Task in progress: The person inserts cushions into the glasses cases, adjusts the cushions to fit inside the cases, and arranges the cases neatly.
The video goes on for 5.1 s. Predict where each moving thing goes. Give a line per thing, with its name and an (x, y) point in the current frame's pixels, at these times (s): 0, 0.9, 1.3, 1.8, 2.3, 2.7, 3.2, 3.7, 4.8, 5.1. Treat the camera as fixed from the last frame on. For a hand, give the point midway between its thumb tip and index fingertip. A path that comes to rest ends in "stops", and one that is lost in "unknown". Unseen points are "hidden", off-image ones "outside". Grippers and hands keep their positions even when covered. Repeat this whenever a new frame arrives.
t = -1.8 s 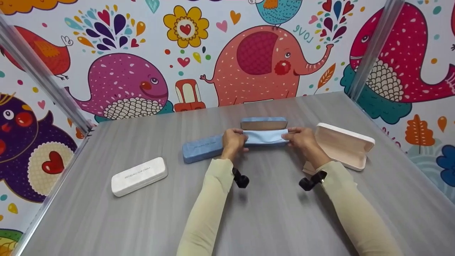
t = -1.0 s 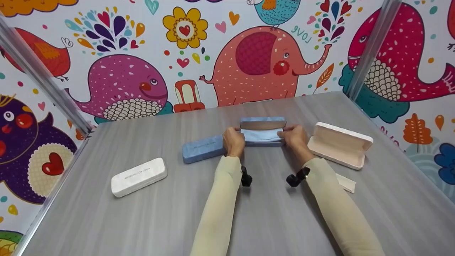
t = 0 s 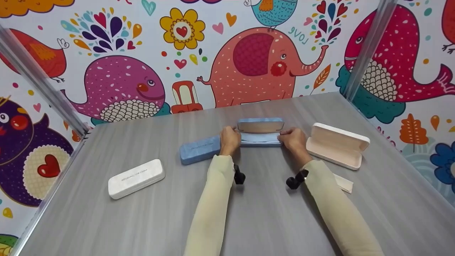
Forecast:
left hand: (236, 133) (241, 123) (241, 125) (242, 129) (242, 133) (242, 137) (243, 141) (244, 140) (242, 143) (238, 144)
right hand: (281, 139) (282, 123) (279, 125) (280, 126) (280, 131) (280, 134) (280, 137) stops

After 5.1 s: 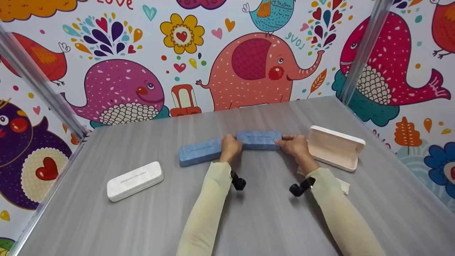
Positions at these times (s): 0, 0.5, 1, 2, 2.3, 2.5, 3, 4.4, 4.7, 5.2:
cream cloth cushion: (343, 186) (343, 186) (343, 186) (343, 186) (343, 186) (343, 186) (343, 186) (323, 178) stops
left hand: (237, 146) (241, 136) (262, 137) (291, 163) (291, 166) (293, 166) (299, 166) (300, 171) (303, 170) (303, 167)
right hand: (278, 142) (287, 138) (303, 142) (329, 167) (335, 173) (336, 175) (340, 177) (340, 186) (339, 186) (340, 183)

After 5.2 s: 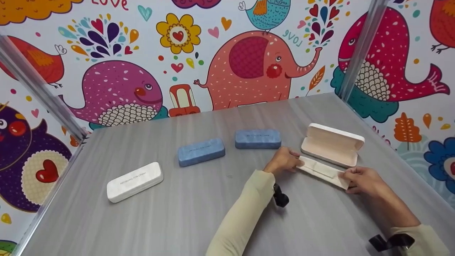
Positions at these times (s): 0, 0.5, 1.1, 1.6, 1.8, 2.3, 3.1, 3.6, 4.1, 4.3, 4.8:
cream cloth cushion: (323, 173) (322, 169) (326, 160) (329, 153) (329, 151) (328, 149) (328, 152) stops
left hand: (302, 165) (301, 162) (305, 153) (307, 146) (307, 144) (306, 142) (306, 145) (304, 141) (309, 125) (308, 126) (310, 129)
right hand: (339, 180) (338, 177) (342, 166) (343, 159) (344, 156) (346, 154) (346, 159) (351, 157) (371, 141) (367, 142) (365, 144)

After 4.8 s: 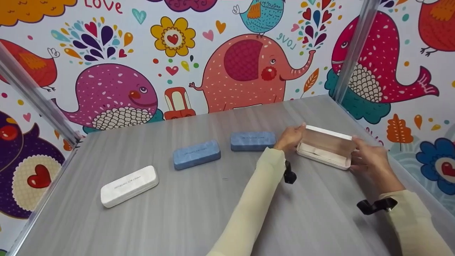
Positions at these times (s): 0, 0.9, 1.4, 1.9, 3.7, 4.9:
left hand: (304, 131) (304, 133) (304, 133) (303, 137) (301, 148) (300, 149)
right hand: (359, 145) (356, 146) (354, 146) (355, 150) (349, 160) unknown

